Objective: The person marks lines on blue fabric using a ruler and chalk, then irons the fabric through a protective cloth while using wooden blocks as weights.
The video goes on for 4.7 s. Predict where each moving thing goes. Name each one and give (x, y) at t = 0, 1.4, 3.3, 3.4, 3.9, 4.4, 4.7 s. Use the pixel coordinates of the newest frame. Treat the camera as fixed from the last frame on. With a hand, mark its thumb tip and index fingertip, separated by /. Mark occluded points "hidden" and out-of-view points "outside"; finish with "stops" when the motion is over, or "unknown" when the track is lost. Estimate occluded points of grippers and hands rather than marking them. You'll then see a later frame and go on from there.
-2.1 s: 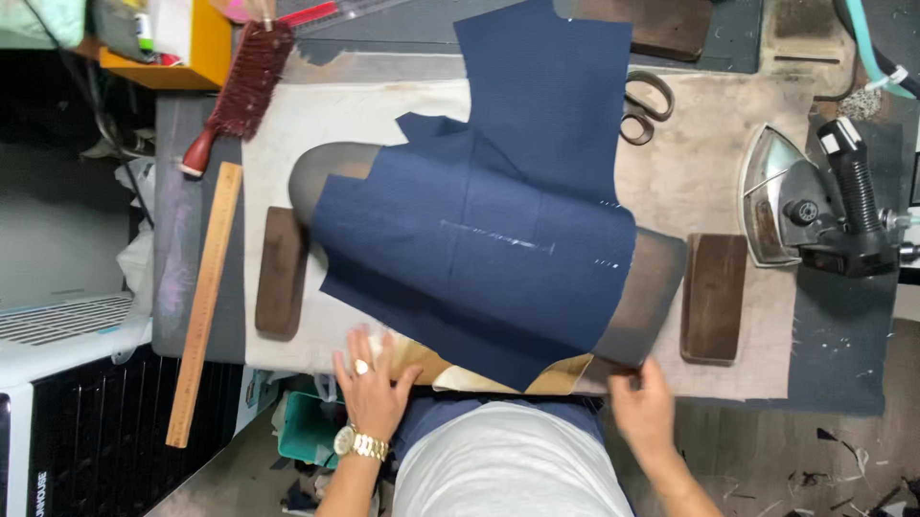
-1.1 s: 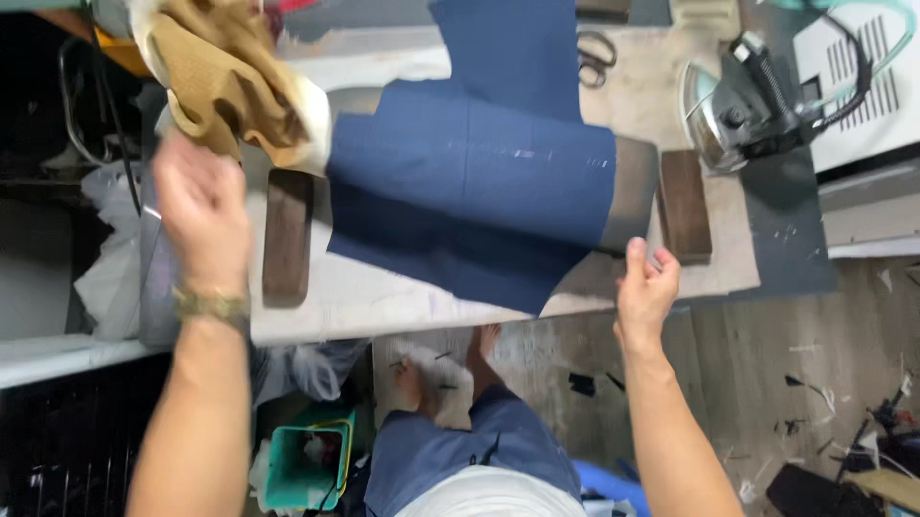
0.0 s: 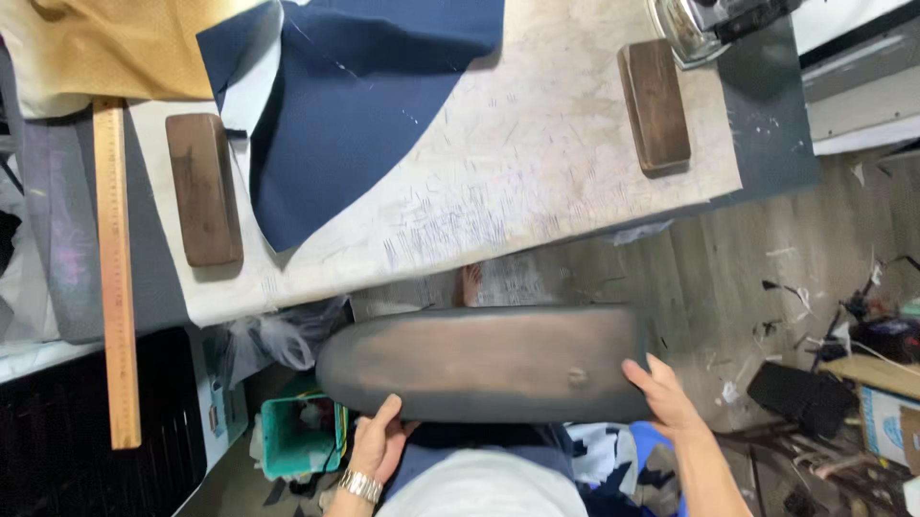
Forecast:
navy fabric panel with white interfacing: (345, 93) (386, 85) outside outside (445, 86) (433, 93) (447, 117)
rectangular dark wooden block: (654, 106) outside hidden hidden outside stops
left hand: (398, 397)/(398, 382) (433, 178)/(410, 133) unknown
right hand: (626, 362)/(613, 350) (501, 23)/outside outside outside (632, 108)/(653, 98) (627, 109)/(659, 106) (648, 130)/(676, 113)

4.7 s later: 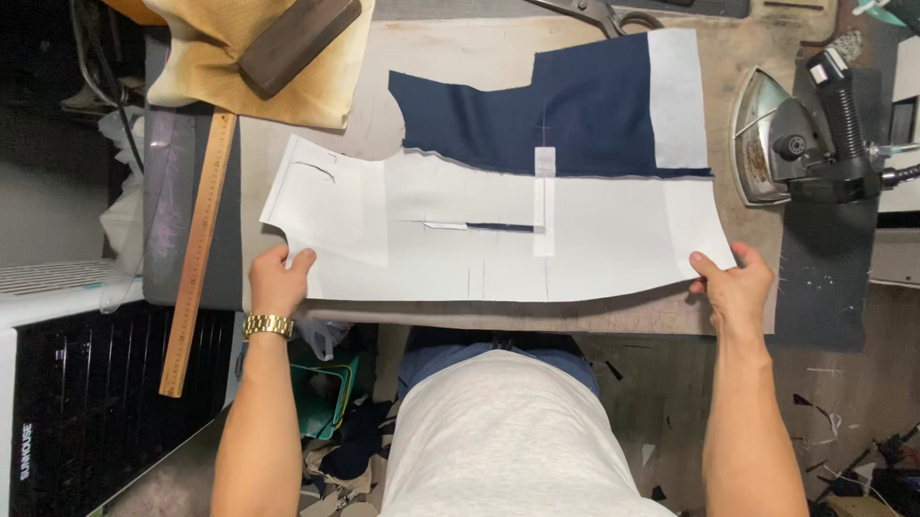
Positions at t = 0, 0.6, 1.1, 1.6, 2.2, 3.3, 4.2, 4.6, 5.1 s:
navy fabric panel with white interfacing: (503, 187) (513, 196) (508, 198) (512, 189) (512, 189) (512, 189) (524, 154) (514, 179) (555, 142)
left hand: (309, 249)/(285, 271) (332, 162)/(327, 165) (109, 221)/(71, 209) (359, 220)/(348, 185) (413, 250)/(415, 215) (413, 234)/(420, 212) (398, 129)/(404, 121) (418, 141)/(433, 118) (431, 111)/(437, 95)
right hand: (693, 253)/(728, 243) (618, 255)/(649, 240) (616, 259)/(636, 245) (553, 245)/(576, 221) (489, 287)/(491, 274) (480, 280)/(478, 274) (472, 167)/(470, 158) (486, 97)/(490, 77) (478, 136)/(477, 126)

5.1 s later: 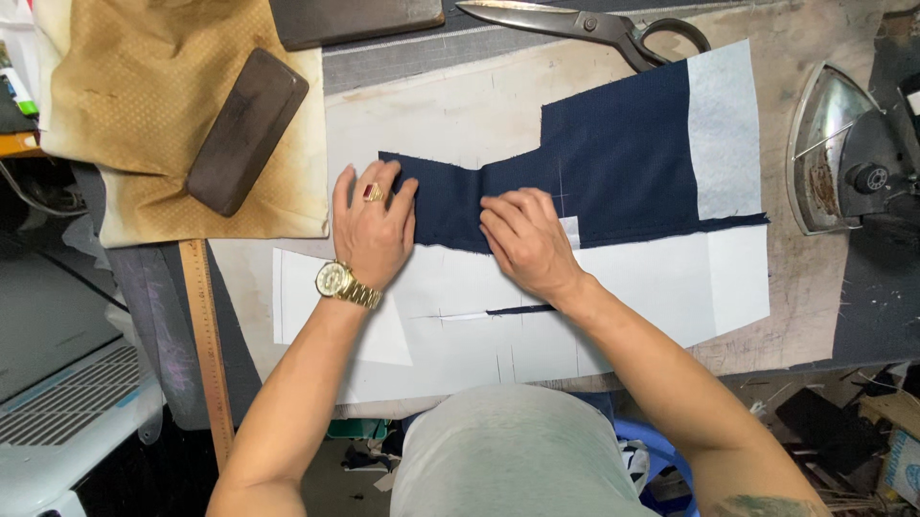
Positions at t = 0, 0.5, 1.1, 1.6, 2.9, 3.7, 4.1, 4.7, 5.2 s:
navy fabric panel with white interfacing: (575, 230) (531, 247) stops
rounded dark wooden block: (247, 132) (247, 132) (247, 132) (247, 132) (247, 132) (247, 132) (247, 132) (266, 115) (224, 175)
steam iron: (860, 161) (860, 161) (860, 161) (860, 161) (556, 266) (502, 267) (476, 268) (449, 262) (467, 263)
left hand: (419, 205)/(422, 186) (423, 271)/(418, 246) (416, 269)/(418, 247) (411, 278)/(411, 258) (420, 241)/(423, 197) (411, 226)/(423, 186) (414, 203)/(431, 168) (274, 160)/(225, 108) (232, 226)/(157, 174)
right hand: (480, 230)/(477, 219) (448, 295)/(443, 280) (630, 252)/(628, 242) (905, 241)/outside (522, 306)/(568, 292) (458, 305)/(501, 292) (424, 305)/(467, 294) (391, 304)/(436, 289) (416, 302)/(463, 283)

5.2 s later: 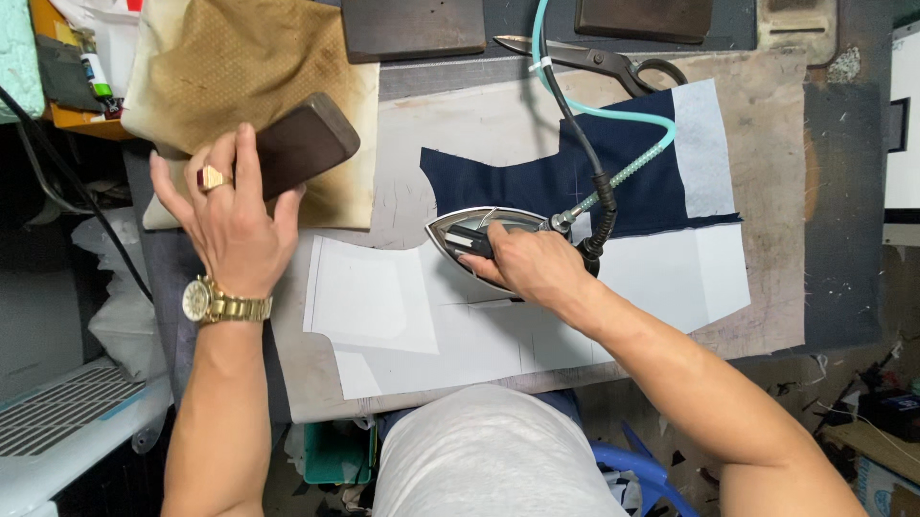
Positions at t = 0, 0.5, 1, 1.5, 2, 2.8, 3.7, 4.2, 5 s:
navy fabric panel with white interfacing: (539, 198) (539, 198) (539, 198) (539, 198) (539, 246) stops
scorched tan pressing cloth: (256, 93) (256, 93) (256, 93) (256, 93) (256, 93) (256, 93) (248, 100) (246, 113) (227, 203)
rounded dark wooden block: (295, 149) (533, 239) (459, 246) (337, 188) (315, 191) (315, 191) (315, 191) (287, 236) (275, 360)
steam iron: (496, 247) (658, 261) (830, 258) (831, 235) stops
left hand: (301, 191)/(259, 129) (522, 269)/(542, 220) (457, 274)/(471, 229) (349, 220)/(332, 172) (459, 189)/(474, 174) (447, 274)/(448, 235) (241, 202)/(213, 166) (305, 281)/(253, 249) (183, 251)/(173, 229)
right hand: (467, 263)/(505, 251) (645, 248)/(675, 253) (855, 213)/(857, 255) (777, 225)/(788, 215) (531, 207)/(532, 196) (514, 303)/(517, 289) (500, 344)/(500, 335) (411, 248)/(403, 238) (311, 220)/(281, 192)

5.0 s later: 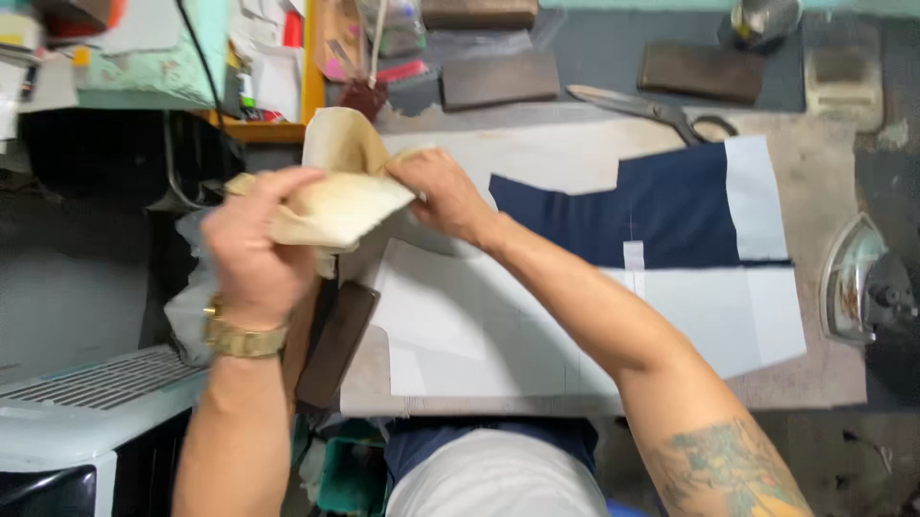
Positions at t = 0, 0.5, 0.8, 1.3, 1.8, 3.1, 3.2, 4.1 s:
scorched tan pressing cloth: (333, 187) (506, 134) (670, 195) (607, 266) (595, 294) (570, 296) (572, 300) (570, 319)
steam iron: (873, 287) (873, 287) (873, 287) (873, 287) (873, 287) (894, 283) (891, 295) (664, 287)
left hand: (323, 197)/(321, 178) (376, 123)/(380, 113) (499, 247)/(502, 220) (506, 324)/(504, 311) (496, 363)/(490, 347) (499, 322)/(489, 290) (486, 286)/(486, 263) (497, 298)/(500, 295)

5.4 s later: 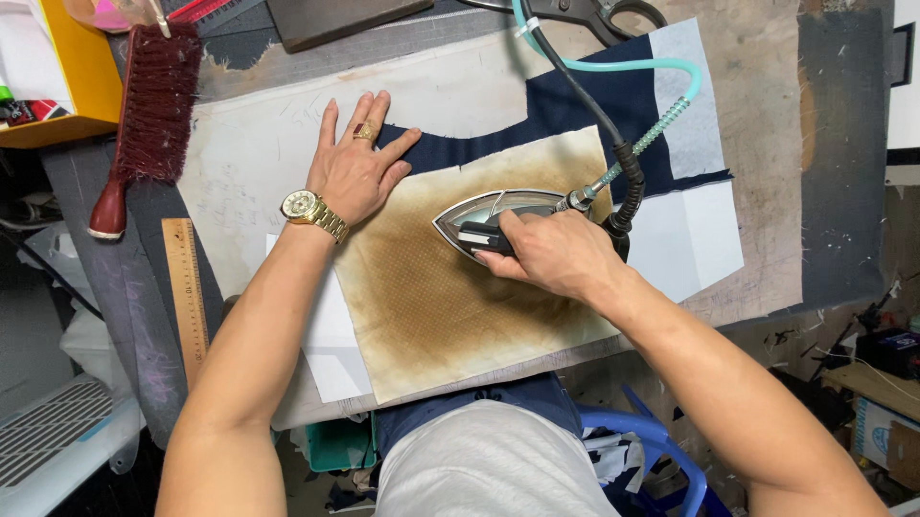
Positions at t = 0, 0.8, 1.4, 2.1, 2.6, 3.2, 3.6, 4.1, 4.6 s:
rounded dark wooden block: hidden (250, 347) (244, 352) (280, 356) (280, 352) stops
steam iron: (510, 233) (449, 232) (442, 246) (458, 255) (442, 248) (468, 254) (450, 259) (483, 263) (462, 256)
left hand: (410, 163)/(419, 131) (275, 345)/(268, 330) (272, 367)/(231, 355) (307, 361)/(269, 363) stops
right hand: (480, 260)/(521, 234) (413, 252)/(452, 234) (403, 249)/(447, 231) (412, 250)/(451, 224) (384, 236)/(427, 213) (418, 250)/(459, 223) (396, 255)/(437, 228) (440, 265)/(475, 231) (415, 254)/(454, 224)

